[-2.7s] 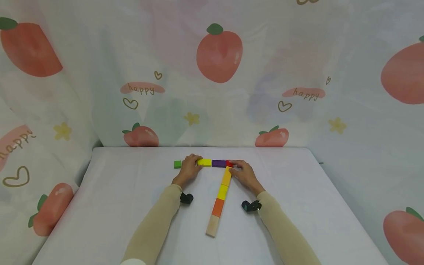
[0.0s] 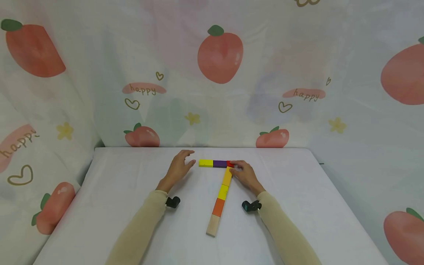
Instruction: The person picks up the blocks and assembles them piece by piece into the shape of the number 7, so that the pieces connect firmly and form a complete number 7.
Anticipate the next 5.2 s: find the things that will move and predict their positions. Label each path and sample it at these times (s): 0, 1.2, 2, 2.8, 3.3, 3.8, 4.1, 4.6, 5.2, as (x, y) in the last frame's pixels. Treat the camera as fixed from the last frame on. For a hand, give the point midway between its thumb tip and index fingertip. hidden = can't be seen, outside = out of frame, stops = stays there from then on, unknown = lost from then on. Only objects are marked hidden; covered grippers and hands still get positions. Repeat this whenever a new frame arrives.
small green cube block: (178, 164) (178, 164) (178, 164) (179, 164) (181, 164) (184, 164) (186, 164) (190, 164) (194, 163)
left hand: (203, 156) (186, 161) (186, 164) (186, 165) (189, 165) (192, 165) (194, 164) (199, 164) (201, 163)

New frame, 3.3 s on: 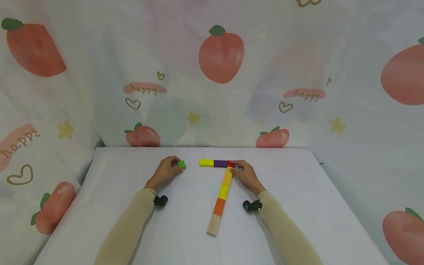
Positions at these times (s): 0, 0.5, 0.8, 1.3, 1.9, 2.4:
small green cube block: (182, 164) (185, 164) (187, 164) (191, 164) (195, 163) (196, 163)
left hand: (189, 165) (193, 164) (195, 164) (199, 163) (202, 163) (203, 163)

